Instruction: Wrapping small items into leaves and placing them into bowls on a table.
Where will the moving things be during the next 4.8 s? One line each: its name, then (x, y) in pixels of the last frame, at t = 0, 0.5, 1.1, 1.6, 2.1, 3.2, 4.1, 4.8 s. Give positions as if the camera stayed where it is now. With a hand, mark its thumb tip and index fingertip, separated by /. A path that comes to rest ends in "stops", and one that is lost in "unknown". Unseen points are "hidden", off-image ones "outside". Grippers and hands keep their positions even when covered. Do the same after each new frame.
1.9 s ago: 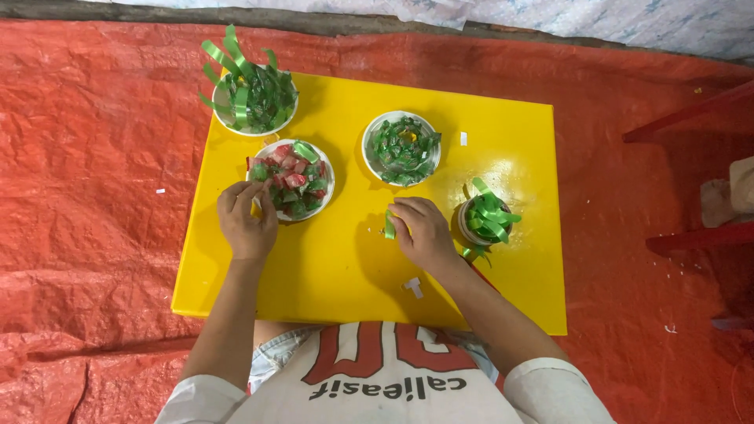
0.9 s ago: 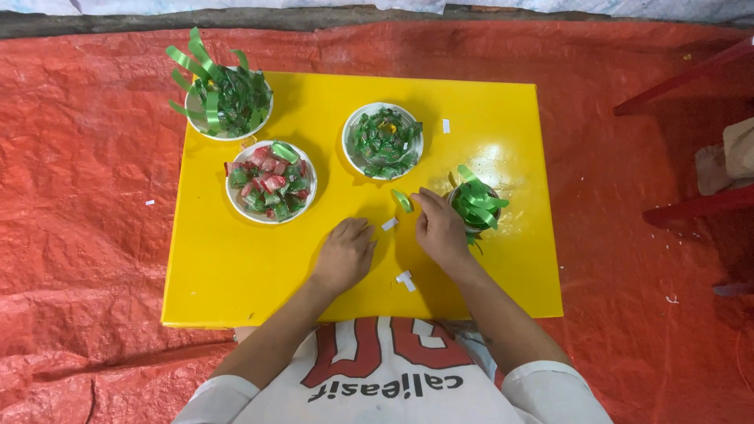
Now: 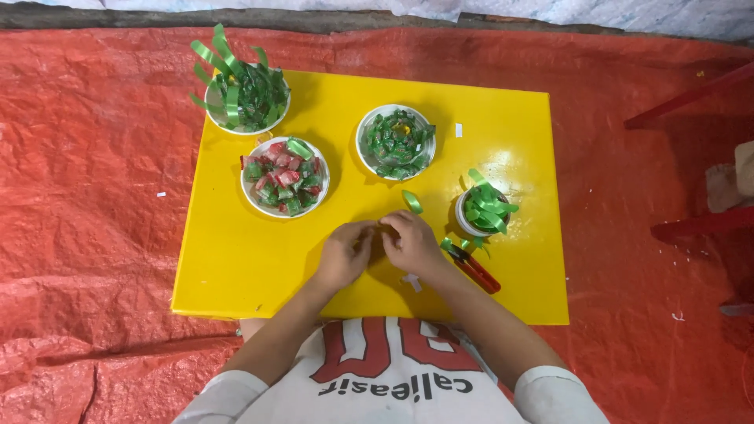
white paper strip: (381, 225) (368, 229) (379, 243) (389, 255) (389, 255) (389, 255) hidden hidden
left hand: (371, 237)/(375, 224) (273, 294)/(266, 278) (277, 306)/(273, 302) (267, 304)/(258, 294) (314, 308)/(311, 297) (359, 286)/(363, 267) (396, 319)/(398, 307) (387, 336)/(396, 329)
right hand: (387, 235)/(380, 226) (379, 234)/(375, 232) (380, 227)/(377, 229) (394, 237)/(392, 239) (413, 282)/(411, 280) (407, 267)/(401, 261) (380, 318)/(383, 289) (387, 342)/(382, 338)

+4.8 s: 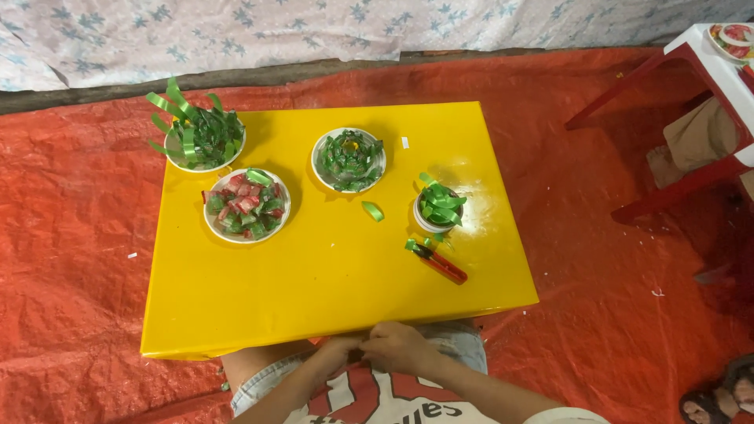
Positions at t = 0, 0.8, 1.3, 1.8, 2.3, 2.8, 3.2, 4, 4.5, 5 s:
red thread snips: (442, 265) (442, 265) (442, 265) (442, 265) (442, 265) (434, 258) (429, 270) (468, 236) stops
white paper strip: hidden (396, 313) (428, 315) (382, 292) (382, 292) hidden hidden hidden hidden hidden
small green ribbon scrap: (410, 245) (410, 245) (410, 245) (410, 245) (410, 245) (410, 245) (410, 245) (410, 245) (397, 251) (448, 264)
left hand: (368, 348)/(377, 340) (412, 332)/(419, 326) (427, 345)/(440, 331) (409, 320)/(410, 311) (432, 355)/(429, 348) (381, 305)/(387, 291) (380, 301)/(377, 283) (378, 301)/(381, 295) (376, 299)/(377, 289) (389, 300)/(389, 290)
right hand: (370, 354)/(365, 351) (400, 301)/(388, 321) (429, 316)/(416, 306) (489, 366)/(506, 388) (410, 322)/(416, 329) (414, 253)/(423, 254) (422, 276)/(432, 275) (411, 263)/(420, 251) (406, 254)/(404, 252) (450, 263)/(460, 269)

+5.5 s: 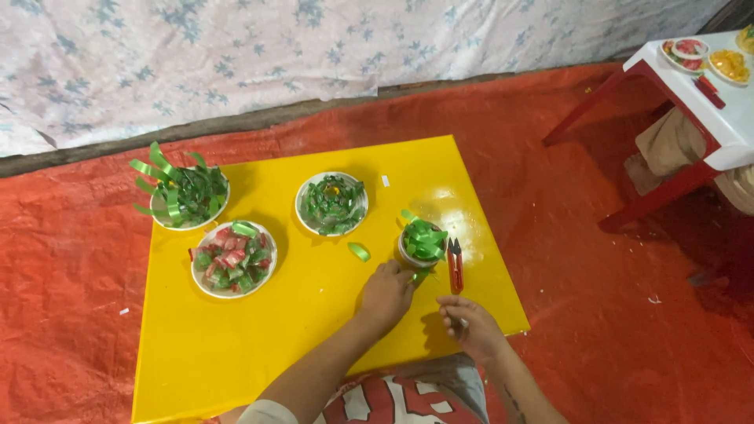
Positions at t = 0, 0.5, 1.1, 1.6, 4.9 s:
small green ribbon scrap: (457, 323) (443, 323) (408, 345) hidden hidden
left hand: (411, 283)/(412, 276) (414, 277)/(413, 280) (405, 348)/(409, 329) (412, 339)/(410, 341) (386, 363)/(374, 373)
right hand: (445, 308)/(439, 301) (431, 303)/(425, 298) (403, 342)/(406, 310) (409, 307)/(400, 326) unknown

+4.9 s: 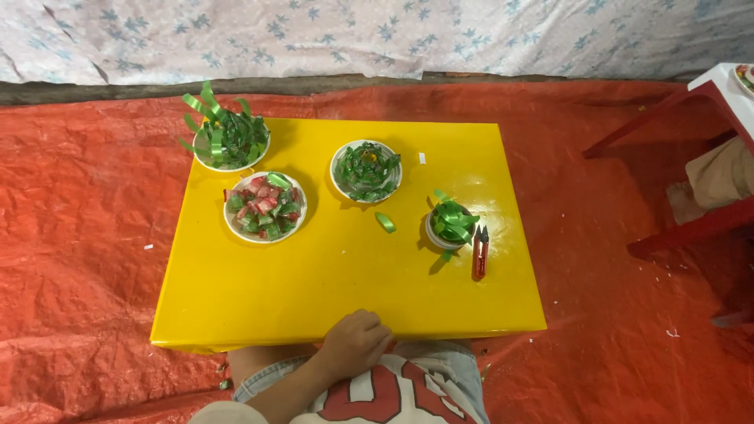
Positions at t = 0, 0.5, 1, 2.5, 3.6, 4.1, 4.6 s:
white bowl of dark green leaves: (366, 171) (366, 171) (366, 171) (367, 176) (356, 224) stops
left hand: (392, 336)/(379, 343) (390, 332)/(383, 339) (283, 267)/(286, 266) (355, 210)/(357, 212) (361, 262)/(355, 255) (329, 251)/(334, 247) (357, 274)/(356, 264)

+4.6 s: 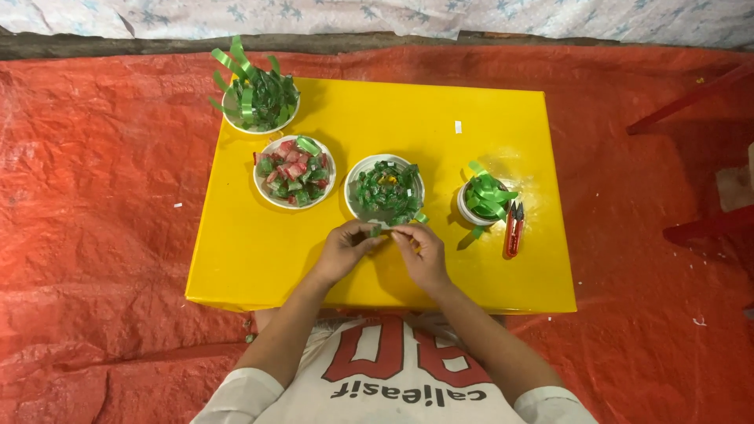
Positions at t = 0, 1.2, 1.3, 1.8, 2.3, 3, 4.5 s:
small green wrapped piece: (376, 231) (391, 236) (391, 235) (393, 242) (392, 248) (400, 239) (404, 238)
left hand: (383, 240)/(383, 230) (386, 241)/(385, 238) (386, 242)/(385, 240) (386, 245)/(386, 246) (384, 245)/(386, 252) (393, 241)/(394, 242) (387, 246)/(389, 234)
right hand: (395, 233)/(393, 228) (401, 236)/(400, 237) (400, 239)/(400, 236) (392, 255)/(396, 231) (391, 252)/(393, 237) (403, 245)/(402, 235) (409, 245)/(410, 232)

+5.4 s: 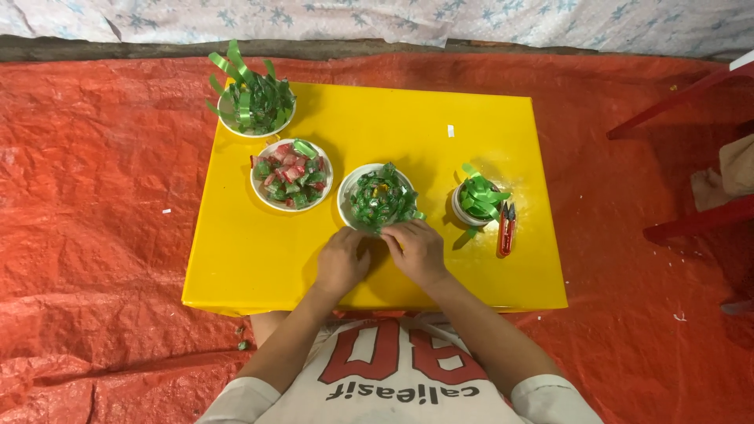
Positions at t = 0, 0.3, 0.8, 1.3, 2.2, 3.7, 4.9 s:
small green wrapped piece: hidden hidden hidden hidden (394, 234) (398, 257) (388, 268)
left hand: (366, 252)/(367, 237) (368, 238)/(359, 189) (378, 233)/(374, 172) (376, 234)/(374, 175) (380, 242)/(377, 239) (398, 253)/(401, 250) (387, 253)/(386, 245)
right hand: (384, 233)/(383, 230) (382, 229)/(380, 230) (384, 226)/(386, 228) (387, 231)/(386, 228) (403, 236)/(405, 238) (398, 263)/(404, 252) (469, 218)/(472, 216)

